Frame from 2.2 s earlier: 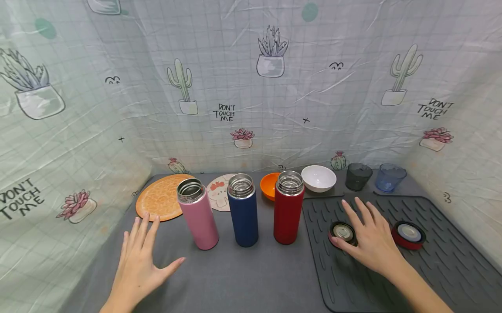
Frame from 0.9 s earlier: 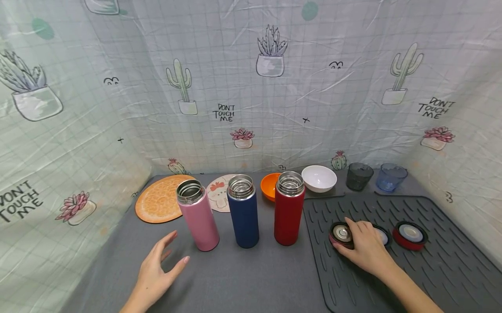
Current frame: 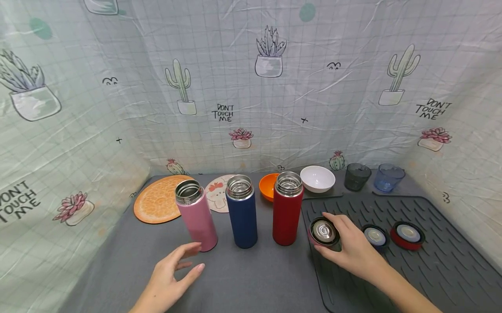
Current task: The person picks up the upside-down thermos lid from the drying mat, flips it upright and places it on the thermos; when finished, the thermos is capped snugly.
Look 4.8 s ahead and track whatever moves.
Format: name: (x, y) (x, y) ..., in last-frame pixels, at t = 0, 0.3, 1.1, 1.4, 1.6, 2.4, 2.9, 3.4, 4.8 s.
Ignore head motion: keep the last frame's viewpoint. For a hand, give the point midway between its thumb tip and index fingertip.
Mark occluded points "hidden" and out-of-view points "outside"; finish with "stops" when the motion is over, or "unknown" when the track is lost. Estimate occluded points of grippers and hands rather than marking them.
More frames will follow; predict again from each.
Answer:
pink thermos lid: (323, 232) (309, 239) (263, 262) (257, 269) (253, 271) (247, 261) (244, 255) (250, 259) (230, 211)
left hand: (202, 254) (221, 255) (255, 262) (255, 264) (256, 265) (247, 258) (242, 256) (245, 265) (172, 193)
right hand: (318, 232) (303, 239) (256, 264) (250, 269) (247, 271) (250, 265) (251, 256) (248, 256) (225, 213)

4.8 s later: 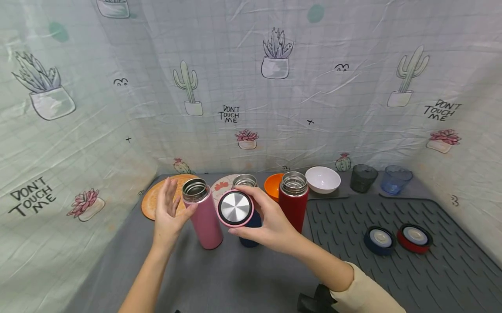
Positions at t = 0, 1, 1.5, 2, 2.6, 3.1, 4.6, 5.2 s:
pink thermos lid: (235, 209) (193, 187) stops
left hand: (180, 191) (191, 194) (190, 193) (191, 193) (192, 196) (191, 194) (192, 195) (193, 198)
right hand: (231, 211) (190, 186) (190, 181) stops

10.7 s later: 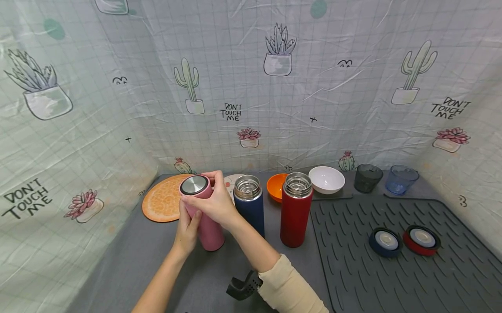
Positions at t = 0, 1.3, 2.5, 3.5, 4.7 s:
left hand: (194, 199) (195, 198) (195, 198) (185, 200) (238, 226)
right hand: (191, 186) (192, 184) (192, 185) (196, 188) (351, 242)

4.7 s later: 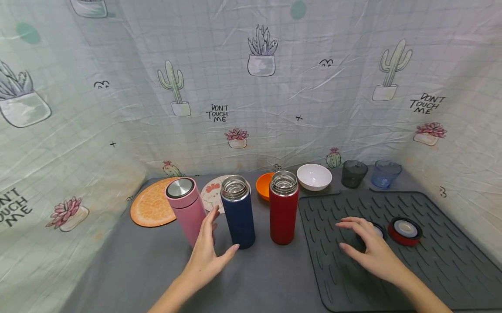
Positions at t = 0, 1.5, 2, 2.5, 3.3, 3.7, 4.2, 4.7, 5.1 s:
navy blue thermos lid: (376, 232) (345, 231) (305, 240) (270, 259) (259, 247) (258, 237) (261, 238) (259, 228) (254, 211)
left hand: (225, 226) (226, 237) (244, 248) (262, 248) (260, 243) (257, 238) (259, 241) (245, 228) (225, 202)
right hand: (337, 236) (339, 227) (299, 238) (263, 259) (260, 251) (262, 247) (258, 235) (257, 227) (252, 209)

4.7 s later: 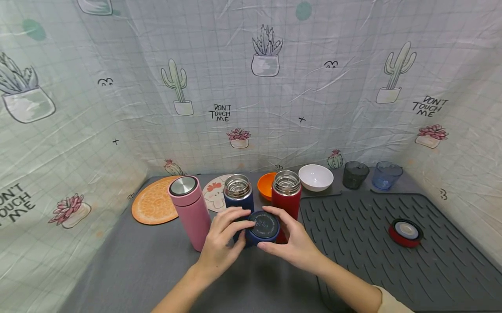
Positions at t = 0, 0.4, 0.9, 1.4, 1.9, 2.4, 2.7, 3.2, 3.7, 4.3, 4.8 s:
navy blue thermos lid: (263, 227) (258, 210) (241, 186) (236, 179) stops
left hand: (249, 227) (229, 201) (235, 195) (240, 199) stops
right hand: (260, 226) (256, 209) (241, 185) (236, 177) (233, 180) (234, 180) stops

